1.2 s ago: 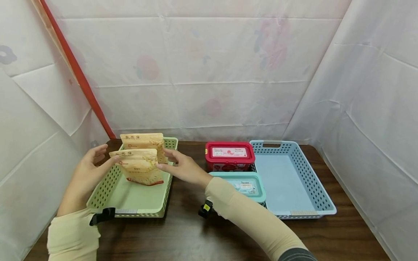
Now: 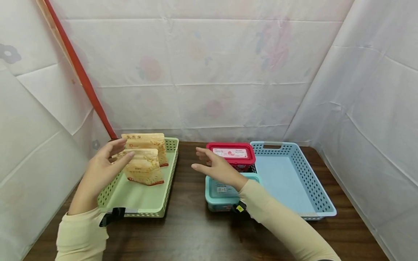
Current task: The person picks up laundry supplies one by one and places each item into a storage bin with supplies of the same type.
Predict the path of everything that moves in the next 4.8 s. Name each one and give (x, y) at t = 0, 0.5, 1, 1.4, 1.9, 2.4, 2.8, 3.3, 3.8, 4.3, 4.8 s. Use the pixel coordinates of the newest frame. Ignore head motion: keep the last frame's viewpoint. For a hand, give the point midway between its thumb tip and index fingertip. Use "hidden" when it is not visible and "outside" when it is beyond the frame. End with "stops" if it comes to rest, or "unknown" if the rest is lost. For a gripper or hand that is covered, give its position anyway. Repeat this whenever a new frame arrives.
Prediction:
left hand: (122, 145) (141, 150) (164, 158) (175, 165) (189, 171) (195, 173) (196, 177) (201, 182) stops
right hand: (188, 157) (208, 157) (225, 161) (235, 164) (246, 168) (252, 172) (255, 176) (255, 181) stops

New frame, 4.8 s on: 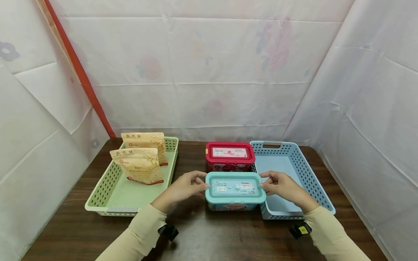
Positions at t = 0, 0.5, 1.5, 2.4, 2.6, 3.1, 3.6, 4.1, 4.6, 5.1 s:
teal laundry pod box: (235, 190) (226, 190) (217, 188) (218, 189) (218, 189) (218, 189) (218, 189) (218, 189) (218, 185) (220, 177)
left hand: (203, 182) (194, 180) (185, 179) (186, 181) (186, 182) (187, 181) (187, 182) (187, 182) (186, 177) (186, 168)
right hand: (254, 181) (245, 179) (237, 179) (236, 181) (236, 182) (236, 182) (236, 182) (236, 182) (238, 178) (241, 170)

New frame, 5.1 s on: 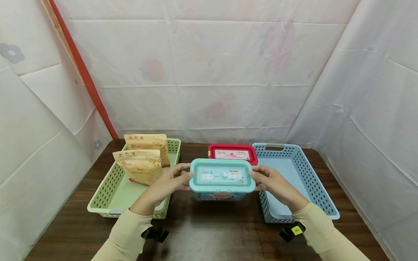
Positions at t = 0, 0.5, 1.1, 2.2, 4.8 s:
teal laundry pod box: (222, 179) (226, 170) (232, 166) (254, 165) (296, 162)
left hand: (189, 170) (191, 161) (195, 156) (218, 155) (263, 152)
right hand: (243, 172) (250, 163) (257, 159) (279, 159) (316, 161)

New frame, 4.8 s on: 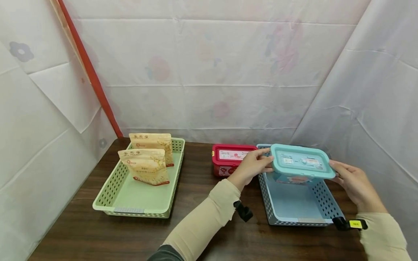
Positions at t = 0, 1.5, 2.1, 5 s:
teal laundry pod box: (301, 164) (295, 160) (293, 161) (289, 164)
right hand: (322, 164) (315, 156) (313, 157) unknown

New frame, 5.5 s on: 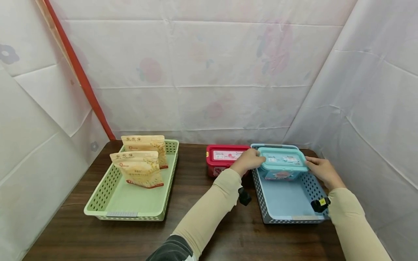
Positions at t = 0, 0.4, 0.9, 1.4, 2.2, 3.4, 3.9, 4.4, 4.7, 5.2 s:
left hand: (259, 155) (261, 157) (263, 158) (265, 159) (266, 156) (238, 146) (222, 143) (210, 142) (207, 142) (204, 144)
right hand: (301, 159) (302, 158) (303, 159) (303, 159) (304, 155) (277, 151) (262, 152) (253, 151) (250, 151) (248, 151)

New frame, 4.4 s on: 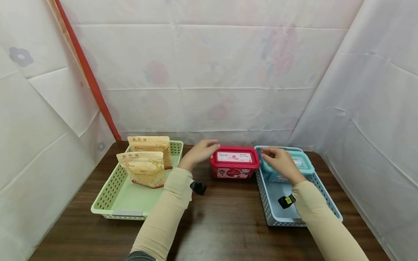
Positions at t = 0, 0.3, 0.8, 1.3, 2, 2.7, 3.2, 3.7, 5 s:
red laundry pod box: (234, 162) (234, 162) (234, 162) (235, 162) (234, 162) (234, 162) (231, 165) (225, 169) (223, 171)
left hand: (214, 143) (211, 143) (208, 145) (208, 148) (209, 153) (208, 155) (204, 155) (197, 159) (195, 163)
right hand: (257, 153) (254, 153) (252, 153) (250, 154) (249, 155) (249, 156) (247, 158) (242, 163) (240, 164)

